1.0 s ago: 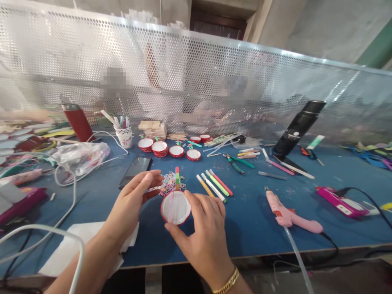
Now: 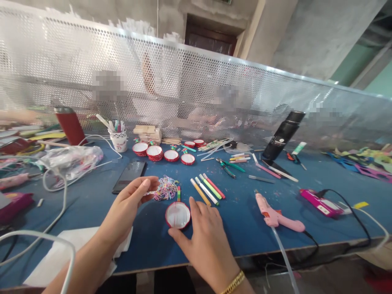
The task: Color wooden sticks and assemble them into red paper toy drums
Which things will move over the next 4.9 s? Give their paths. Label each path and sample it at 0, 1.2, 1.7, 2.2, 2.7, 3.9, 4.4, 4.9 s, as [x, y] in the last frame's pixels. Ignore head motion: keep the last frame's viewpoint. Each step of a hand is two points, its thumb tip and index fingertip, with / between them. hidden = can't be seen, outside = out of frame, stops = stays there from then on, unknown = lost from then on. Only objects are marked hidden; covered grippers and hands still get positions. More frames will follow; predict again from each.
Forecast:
thin plain wooden stick: hidden hidden [178, 186] [165, 189] [164, 189] [168, 188] [175, 192] [181, 190]
green-handled cutting pliers: [228, 167] [228, 167] [228, 167] [228, 167] [223, 165] [178, 216] [184, 215] [197, 212]
left hand: [150, 179]/[156, 180] [158, 182]/[163, 183] [170, 191]/[173, 187] [166, 194]/[165, 202] [166, 193]/[166, 200] [163, 188]/[165, 197] [170, 194]/[174, 198] [178, 191]/[180, 197]
right hand: [171, 228]/[188, 199] [202, 162]/[203, 156] [178, 183]/[178, 186] [219, 167]/[224, 162] [223, 168]/[230, 166] [188, 233]/[183, 231] [190, 228]/[184, 232] [200, 223]/[192, 223]

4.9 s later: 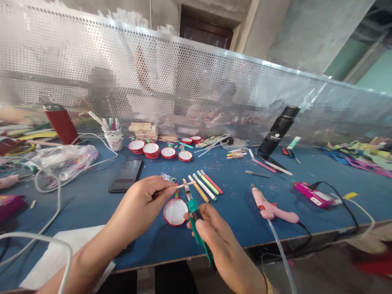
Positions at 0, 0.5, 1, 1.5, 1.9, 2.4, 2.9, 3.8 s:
thin plain wooden stick: [179, 187] [179, 182] [182, 180] stops
green-handled cutting pliers: [194, 208] [197, 198] [196, 191] [196, 190] [197, 193] [194, 193] [192, 192] [191, 196]
left hand: [176, 188]/[178, 194] [182, 181]/[184, 186] [181, 181]/[182, 183] [179, 181]/[180, 182] [175, 181]/[176, 184] [176, 181]/[174, 185] [175, 182]/[176, 183] [172, 183]/[174, 186]
right hand: [198, 219]/[190, 219] [192, 213]/[192, 203] [192, 208]/[192, 203] [194, 207]/[192, 201] [194, 209]/[190, 202] [192, 208]/[189, 202] [190, 207]/[189, 204] [190, 210]/[188, 205]

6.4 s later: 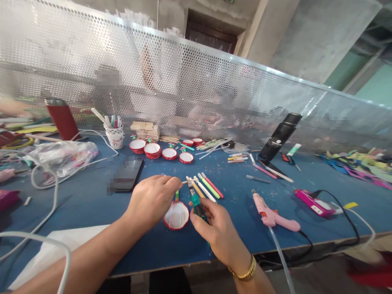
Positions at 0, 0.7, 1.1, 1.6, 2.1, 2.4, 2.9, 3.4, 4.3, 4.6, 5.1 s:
thin plain wooden stick: [184, 182] [184, 182] [184, 183] [180, 173] [180, 173] [179, 173] [173, 174] [173, 176] [174, 175] [174, 177] [192, 163]
green-handled cutting pliers: [196, 201] [195, 201] [195, 203] [199, 199] [219, 163] [215, 167] [228, 174] stops
left hand: [178, 185]/[176, 189] [174, 186]/[174, 191] [175, 186]/[174, 191] [173, 177]/[171, 183] [174, 176]/[174, 180] [171, 175]/[172, 180] [169, 175]/[166, 179] [167, 180]/[166, 184] [168, 179]/[170, 181] [169, 178]/[172, 180] [165, 169]/[168, 170]
right hand: [191, 213]/[188, 212] [191, 216]/[187, 209] [189, 216]/[187, 212] [197, 213]/[196, 193] [217, 171]/[225, 167] [216, 170]/[222, 168] [178, 173]/[175, 167] [176, 176]/[180, 182] [177, 177]/[174, 178] [177, 177]/[176, 182] [192, 167]/[190, 161]

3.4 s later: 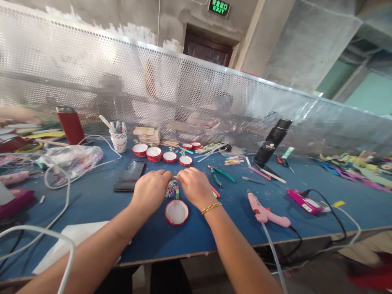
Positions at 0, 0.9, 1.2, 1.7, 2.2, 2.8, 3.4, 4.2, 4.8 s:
thin plain wooden stick: [175, 176] [175, 175] [176, 177] [191, 164] [197, 164] [190, 168] [184, 174] [181, 170] [179, 172]
pink hot glue gun: [262, 213] [262, 213] [262, 213] [262, 213] [262, 213] [262, 213] [262, 213] [262, 210] [276, 184]
left hand: [169, 179]/[168, 184] [170, 179]/[171, 181] [170, 177]/[173, 180] [167, 169]/[170, 171] [169, 170]/[170, 170] [183, 171]/[185, 162] [186, 176]/[187, 172] [182, 175]/[182, 168] [180, 176]/[181, 170]
right hand: [177, 176]/[180, 182] [178, 177]/[176, 178] [178, 177]/[177, 182] [192, 167]/[190, 162] [198, 163]/[199, 163] [191, 165]/[195, 163] [184, 168]/[188, 165] [284, 220]/[268, 201] [275, 191]/[263, 187]

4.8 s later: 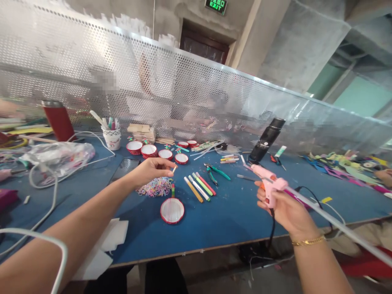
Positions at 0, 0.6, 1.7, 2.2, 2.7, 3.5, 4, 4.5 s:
pink hot glue gun: [269, 181] [208, 185] [205, 187] [205, 187] [205, 187] [228, 187] [257, 201] [258, 201]
left hand: [175, 175]/[176, 168] [172, 178]/[175, 173] [174, 182]/[178, 177] [174, 182]/[178, 177] [174, 182]/[178, 177] [173, 178]/[176, 173] stops
right hand: [269, 188]/[257, 185] [217, 189]/[199, 194] [213, 192]/[199, 202] [212, 192]/[199, 201] [212, 192]/[198, 202] [232, 192]/[219, 193] [261, 205]/[259, 200] [209, 226]/[217, 206]

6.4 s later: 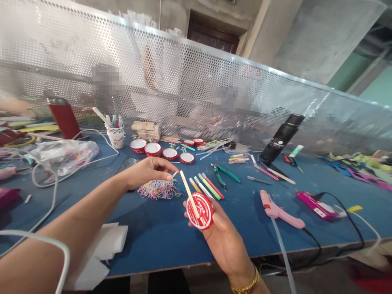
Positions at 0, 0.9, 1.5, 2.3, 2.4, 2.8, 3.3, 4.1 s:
right hand: [211, 211]/[199, 198] [197, 224]/[202, 195] [197, 224]/[203, 196] [196, 225]/[200, 196] [196, 225]/[199, 196] [196, 225]/[199, 196] [197, 224]/[201, 196] [201, 222]/[204, 195]

